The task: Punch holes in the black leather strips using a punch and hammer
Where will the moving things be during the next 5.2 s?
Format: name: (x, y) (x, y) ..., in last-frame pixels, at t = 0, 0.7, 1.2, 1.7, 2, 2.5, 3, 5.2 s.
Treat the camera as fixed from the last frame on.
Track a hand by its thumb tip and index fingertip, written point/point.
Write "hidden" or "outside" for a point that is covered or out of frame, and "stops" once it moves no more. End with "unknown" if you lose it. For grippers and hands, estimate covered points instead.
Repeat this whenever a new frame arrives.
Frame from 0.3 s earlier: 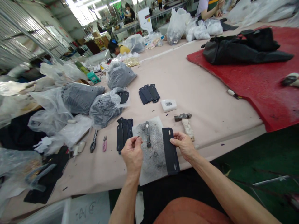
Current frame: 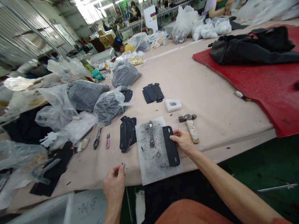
metal hole punch: (151, 134) (151, 134) (150, 131) (152, 130) (152, 133) (132, 147) (80, 190) (51, 185)
black leather strip: (171, 146) (166, 135) (164, 132) (163, 131) (163, 132) (166, 130) stops
left hand: (123, 165)/(122, 169) (143, 144)/(143, 147) (154, 139)/(151, 142) (160, 137)/(157, 135) (155, 136)/(156, 137) (143, 146)/(143, 144) (114, 169)/(119, 169) (83, 174)/(90, 171)
right hand: (170, 137)/(171, 135) (167, 127)/(168, 126) (168, 146)/(167, 134) (167, 145)/(167, 133) (168, 145)/(167, 133) (166, 126)/(164, 123) (130, 151)/(129, 149) (83, 129)/(80, 128)

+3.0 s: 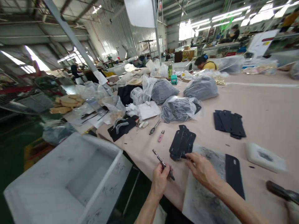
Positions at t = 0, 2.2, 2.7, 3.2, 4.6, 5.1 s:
metal hole punch: (163, 164) (134, 141) (135, 140) (134, 140) (134, 140) (134, 137)
thin metal needle: hidden (147, 117) (147, 117) hidden (142, 120) (160, 121)
flat white plastic packet: (149, 110) (150, 106) (146, 98) (152, 109) stops
left hand: (171, 165)/(171, 168) (140, 144)/(143, 145) (140, 144)/(143, 144) (140, 143)/(142, 143) (140, 143)/(142, 144) (141, 141)/(141, 142)
right hand: (190, 162)/(186, 159) (152, 112)/(150, 110) (151, 106)/(145, 103) (147, 119)/(149, 119) (144, 120)/(145, 120) (162, 118)/(163, 120)

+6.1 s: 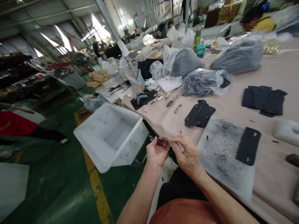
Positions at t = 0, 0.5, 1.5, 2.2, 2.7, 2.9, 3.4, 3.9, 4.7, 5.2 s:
metal hole punch: (161, 141) (161, 143) (156, 143) (160, 145) (159, 145) (159, 143) (158, 143) (154, 143) (174, 127) (190, 115)
thin metal needle: (172, 142) (170, 146) (164, 146) (167, 145) (168, 144) (168, 141) (170, 144) hidden hidden (282, 148)
left hand: (157, 137)/(160, 138) (159, 139)/(160, 140) (154, 141)/(156, 143) (159, 143)/(159, 142) (159, 143)/(159, 145) (158, 142)/(159, 143) (158, 143)/(157, 142) (156, 144)/(157, 140) unknown
right hand: (173, 143)/(171, 143) (169, 145)/(165, 147) (164, 146)/(162, 148) (167, 145)/(163, 147) (167, 144)/(164, 146) (168, 143)/(165, 143) (167, 145)/(165, 149) (163, 147)/(163, 151) (177, 137)/(174, 137) (281, 161)/(277, 154)

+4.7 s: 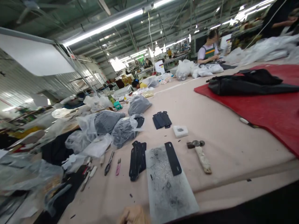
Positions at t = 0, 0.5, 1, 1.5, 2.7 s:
metal hole punch: (108, 220) (116, 187) (166, 159) (178, 134) (183, 119)
thin metal needle: hidden (183, 148) (187, 153) (191, 160) (191, 160)
right hand: outside (188, 158)/(185, 154) (166, 148)/(171, 157) (176, 132)/(178, 135) (180, 119)/(181, 119)

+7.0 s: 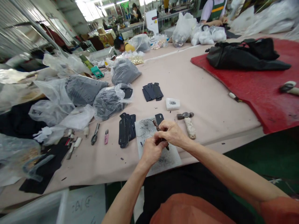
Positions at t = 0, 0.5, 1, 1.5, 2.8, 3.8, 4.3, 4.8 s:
metal hole punch: (160, 134) (151, 139) (153, 127) (156, 131) (164, 130) stops
hammer with white wrapped handle: (189, 124) (189, 124) (189, 124) (189, 124) (189, 124) (205, 95) (206, 93) (197, 115)
left hand: (168, 142)/(167, 140) (159, 143)/(158, 142) (161, 132)/(162, 131) (162, 133)/(163, 132) (166, 134)/(168, 133) (165, 135)/(166, 136) stops
right hand: (156, 133)/(162, 135) (165, 142)/(163, 144) (171, 138)/(170, 132) (169, 138)/(168, 133) (187, 130)/(190, 123) (197, 119)/(199, 92) (200, 120)/(206, 86) unknown

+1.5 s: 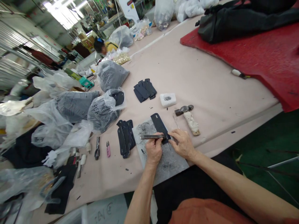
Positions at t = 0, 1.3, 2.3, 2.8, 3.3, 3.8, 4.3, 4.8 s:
metal hole punch: (153, 137) (162, 133) (163, 133) (163, 131) (164, 133) (163, 133) (145, 134) (153, 133)
hammer with white wrapped handle: (190, 118) (189, 119) (189, 102) (179, 119) (191, 116) (194, 116) (192, 120) (192, 120)
left hand: (161, 138)/(162, 136) (165, 137)/(167, 135) (165, 138)/(165, 140) (164, 138)/(165, 139) (164, 138)/(166, 139) (164, 138)/(166, 138) (152, 134)/(154, 134) (160, 136)/(162, 134)
right hand: (170, 140)/(168, 135) (188, 126)/(191, 118) (187, 134)/(182, 96) (189, 142)/(176, 105) unknown

